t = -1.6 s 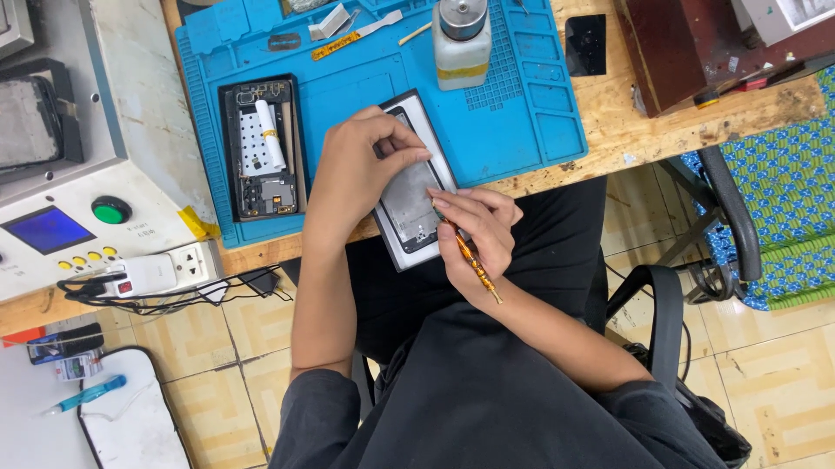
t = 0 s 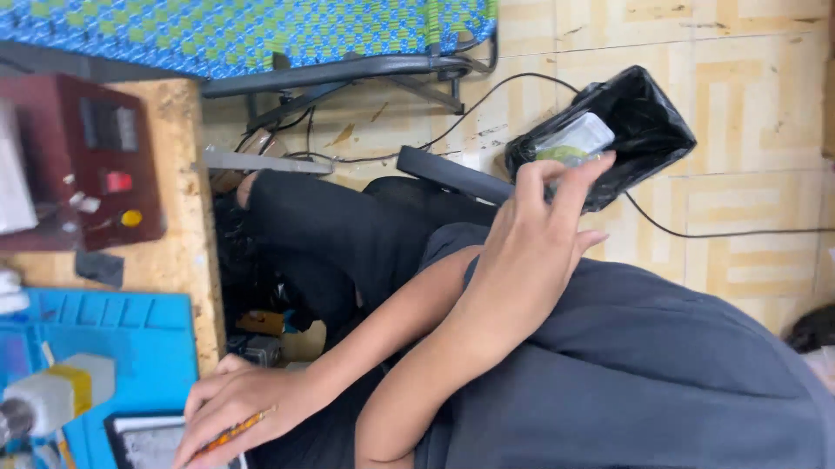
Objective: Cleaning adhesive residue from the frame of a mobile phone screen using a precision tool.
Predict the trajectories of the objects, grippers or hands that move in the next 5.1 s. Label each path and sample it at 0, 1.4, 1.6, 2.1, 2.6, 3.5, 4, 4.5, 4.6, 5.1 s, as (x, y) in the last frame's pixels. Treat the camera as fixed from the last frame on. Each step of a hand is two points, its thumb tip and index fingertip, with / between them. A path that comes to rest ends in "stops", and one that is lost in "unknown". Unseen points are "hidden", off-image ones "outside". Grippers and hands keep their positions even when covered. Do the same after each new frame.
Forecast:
orange-handled precision knife: (235, 431) outside outside outside outside outside outside stops
phone screen frame with silver plate: (159, 449) (180, 442) (186, 436) (196, 430) (198, 427) (196, 426) (192, 428) stops
left hand: (593, 234)/(604, 159) outside outside outside outside outside outside stops
right hand: (147, 464)/(160, 437) outside outside outside outside outside/(106, 468) outside outside stops

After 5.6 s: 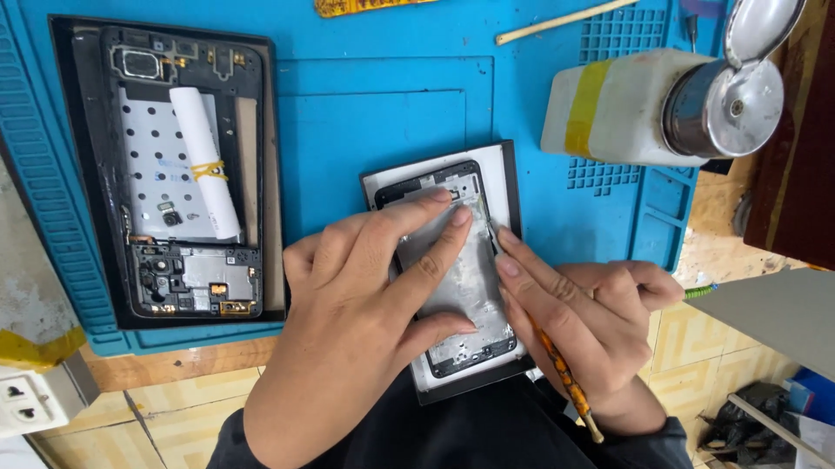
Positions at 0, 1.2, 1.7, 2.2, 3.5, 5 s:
orange-handled precision knife: (545, 341) (542, 324) (538, 323) (531, 334) (534, 343) (553, 338)
right hand: (508, 286)/(512, 261) (495, 272)/(499, 241) (497, 261)/(499, 239) (498, 261)/(498, 243) (497, 275)/(499, 244) (505, 279)/(506, 260)

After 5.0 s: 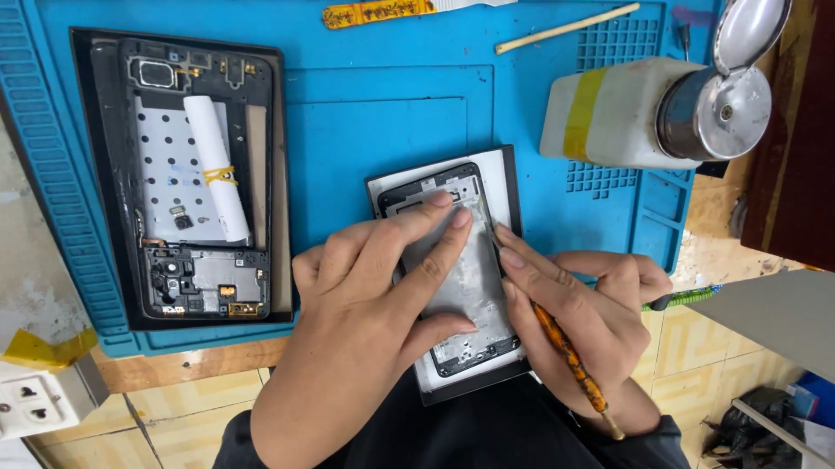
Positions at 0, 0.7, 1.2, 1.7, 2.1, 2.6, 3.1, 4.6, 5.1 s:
orange-handled precision knife: (553, 334) (552, 331) (549, 322) (550, 320) (551, 320) (555, 307) (561, 323) (542, 346) (546, 334)
right hand: (506, 278)/(507, 259) (505, 275)/(506, 248) (501, 261)/(503, 235) (502, 269)/(504, 239) (500, 263)/(501, 238) (502, 255)/(503, 227) (507, 272)/(501, 245) (502, 283)/(499, 255) (499, 270)/(498, 239)

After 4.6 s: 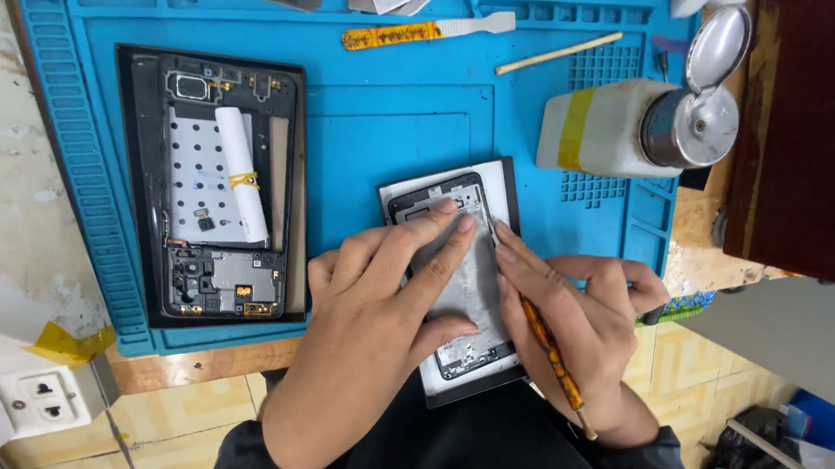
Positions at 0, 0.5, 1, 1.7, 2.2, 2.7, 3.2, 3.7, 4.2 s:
orange-handled precision knife: (541, 334) (545, 322) (554, 373) (558, 358) (564, 354) (551, 349) (543, 356) (544, 343) (542, 343)
right hand: (504, 277)/(501, 252) (501, 265)/(500, 236) (519, 327)/(512, 309) (519, 312)/(517, 297) (521, 310)/(518, 290) (516, 296)/(516, 287) (503, 297)/(507, 275) (500, 284)/(508, 264) (499, 286)/(504, 264)

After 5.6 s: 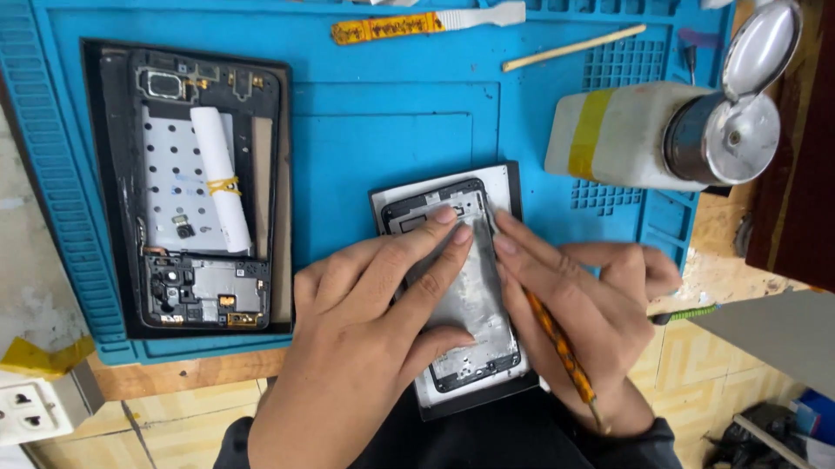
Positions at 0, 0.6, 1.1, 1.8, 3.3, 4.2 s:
orange-handled precision knife: (548, 324) (543, 328) (541, 396) (537, 375) (536, 353) (548, 331)
right hand: (496, 264)/(499, 238) (493, 275)/(498, 243) (506, 317)/(504, 310) (500, 308)/(503, 288) (498, 284)/(501, 270) (494, 266)/(496, 248)

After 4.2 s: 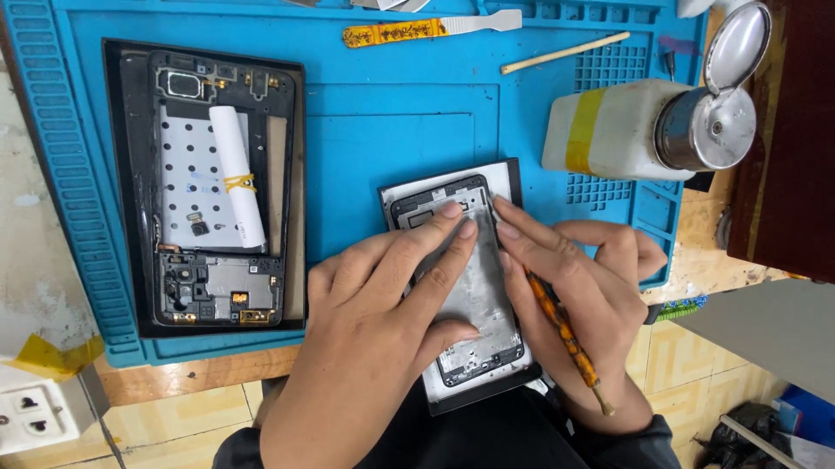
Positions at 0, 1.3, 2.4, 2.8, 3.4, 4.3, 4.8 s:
orange-handled precision knife: (551, 310) (567, 435) (576, 461) (569, 432) (587, 461) (621, 447) (611, 457)
left hand: (473, 330)/(472, 231) (498, 380)/(501, 255) (495, 380)/(497, 265) (494, 388)/(498, 268) (494, 379)/(494, 257) (488, 378)/(495, 255) (491, 379)/(502, 258)
right hand: (498, 253)/(499, 235) (537, 381)/(530, 353) (538, 397)/(528, 372) (533, 375)/(529, 352) (543, 411)/(535, 384) (568, 408)/(546, 385) (563, 410)/(541, 384)

